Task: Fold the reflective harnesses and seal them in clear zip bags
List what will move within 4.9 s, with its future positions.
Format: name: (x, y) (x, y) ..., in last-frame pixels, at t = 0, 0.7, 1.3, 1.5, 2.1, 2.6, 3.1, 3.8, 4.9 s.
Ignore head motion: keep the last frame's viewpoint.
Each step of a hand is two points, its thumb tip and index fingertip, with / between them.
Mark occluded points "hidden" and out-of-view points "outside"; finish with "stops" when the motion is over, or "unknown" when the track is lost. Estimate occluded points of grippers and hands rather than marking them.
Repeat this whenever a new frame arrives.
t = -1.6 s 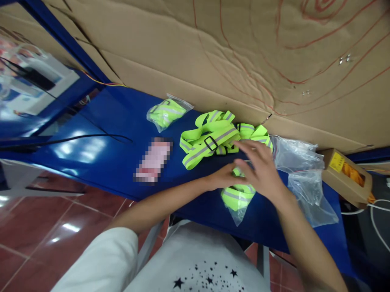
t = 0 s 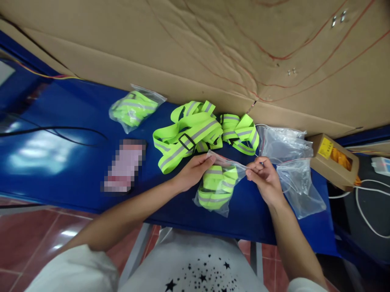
zip bag with folded neon harness: (217, 186) (218, 191) (219, 193) (220, 195) (221, 201) (222, 205) (221, 208) (220, 207) (225, 214)
left hand: (219, 158)/(226, 163) (218, 157)/(223, 162) (220, 160)/(226, 166) (222, 162)/(227, 168) (231, 191)/(234, 172) (231, 195)/(236, 173) (231, 188)/(236, 176) (228, 178)/(224, 180) (225, 175)/(228, 176)
right hand: (247, 172)/(253, 166) (242, 171)/(243, 175) (240, 175)/(242, 178) (239, 175)/(241, 179) (237, 180)/(239, 182) (235, 181)/(236, 184) (233, 181)/(233, 183) (231, 181)/(233, 184) (237, 181)/(239, 184)

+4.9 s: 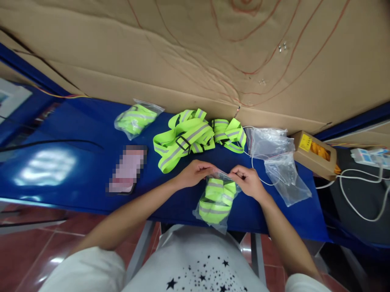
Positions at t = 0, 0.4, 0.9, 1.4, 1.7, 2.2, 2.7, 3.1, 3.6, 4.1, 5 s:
zip bag with folded neon harness: (217, 200) (223, 188) (220, 177) (215, 164) (131, 96) (111, 108) (108, 114) stops
neon reflective harness with black buckle: (182, 142) (182, 142) (182, 142) (182, 142) (182, 142) (182, 142) (185, 140) (207, 170) (213, 188) (211, 178) (228, 193)
left hand: (217, 169)/(221, 172) (223, 191)/(220, 163) (222, 180)/(219, 159) (213, 173)/(199, 141) (149, 112)/(117, 79) (128, 96)/(111, 93) (197, 151)/(197, 131) (221, 191)/(223, 176) (205, 182)/(210, 176) (211, 152)/(207, 138) (211, 158)/(217, 140)
right hand: (228, 175)/(231, 179) (253, 157)/(246, 165) (253, 148)/(253, 148) (245, 151)/(243, 150) (245, 151)/(242, 150) (244, 153)/(240, 152) (238, 155)/(235, 152) (218, 168)/(221, 156) (218, 168)/(218, 155) (221, 172)/(220, 154) (235, 158)/(231, 162)

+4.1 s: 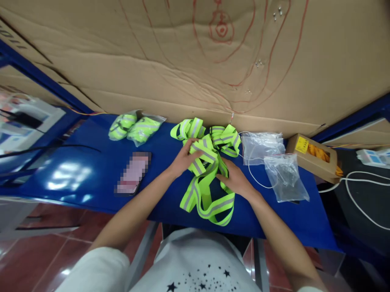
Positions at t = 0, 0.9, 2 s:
neon reflective harness with black buckle: (207, 180) (220, 192) (225, 215)
left hand: (205, 155)/(203, 143) (202, 158)/(210, 143) (219, 180)/(219, 170)
right hand: (217, 175)/(216, 157) (228, 160)/(226, 164) (229, 172)/(219, 157)

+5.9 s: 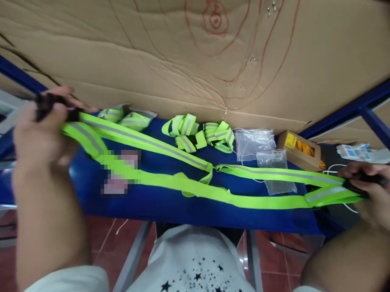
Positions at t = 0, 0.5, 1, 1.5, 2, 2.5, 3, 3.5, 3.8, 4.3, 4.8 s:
neon reflective harness with black buckle: (204, 178) (202, 173) (207, 169) (206, 168) (208, 154) (207, 147) (210, 154) (214, 153) (214, 152) (217, 153) (214, 155)
left hand: (72, 113)/(69, 90) (115, 110)/(112, 93) (205, 142)/(225, 128) (208, 137)/(223, 124) (209, 123)/(206, 102) (201, 107)/(197, 100) (212, 151)/(224, 103) (219, 145)/(222, 134) (196, 131)/(223, 142) (224, 130)/(224, 134) (230, 143)/(226, 141)

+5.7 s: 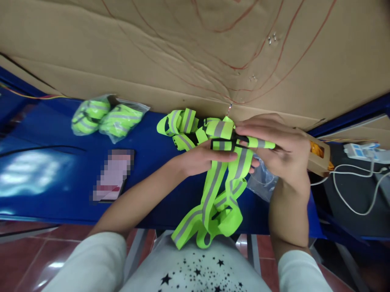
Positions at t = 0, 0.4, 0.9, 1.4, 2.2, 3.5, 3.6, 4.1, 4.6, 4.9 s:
neon reflective harness with black buckle: (221, 174) (217, 169) (217, 164) (217, 155) (220, 154) (206, 129) (206, 129) (193, 119) (219, 153) (222, 150)
left hand: (238, 157)/(254, 157) (230, 147)/(233, 142) (226, 145)/(233, 138) (230, 136)/(236, 129) (234, 150)/(237, 149) (191, 103)/(201, 99) (188, 101)/(199, 96) (181, 91)/(194, 86) (227, 153)/(228, 118) (230, 149)/(235, 139)
right hand: (246, 146)/(236, 133) (240, 162)/(238, 114) (229, 136)/(232, 115) (239, 150)/(233, 116) (229, 143)/(221, 133) (238, 168)/(239, 163) (238, 164)/(239, 160) (242, 153)/(235, 153) (228, 144)/(226, 112) (223, 137)/(226, 122)

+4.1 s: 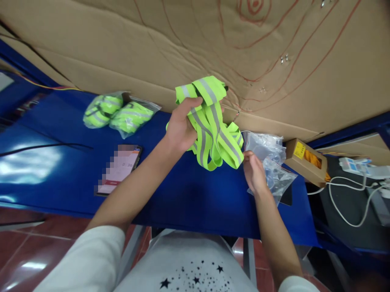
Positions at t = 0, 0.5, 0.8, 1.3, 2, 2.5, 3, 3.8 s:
neon reflective harness with black buckle: (208, 122) (230, 155) (233, 152) (239, 152) (231, 155) (226, 156) (233, 157) (240, 154)
left hand: (201, 96)/(214, 93) (239, 155)/(240, 124) (241, 152)/(244, 143) (244, 168)/(244, 154) (244, 158)/(242, 147) (234, 155)/(234, 144) (240, 172)/(242, 153) (256, 171)/(255, 156)
right hand: (248, 157)/(241, 157) (241, 147)/(240, 118) (236, 140)/(238, 127) (242, 146)/(243, 129) (240, 140)/(232, 127) (235, 145)/(220, 136) (232, 160)/(230, 129) (232, 153)/(236, 133)

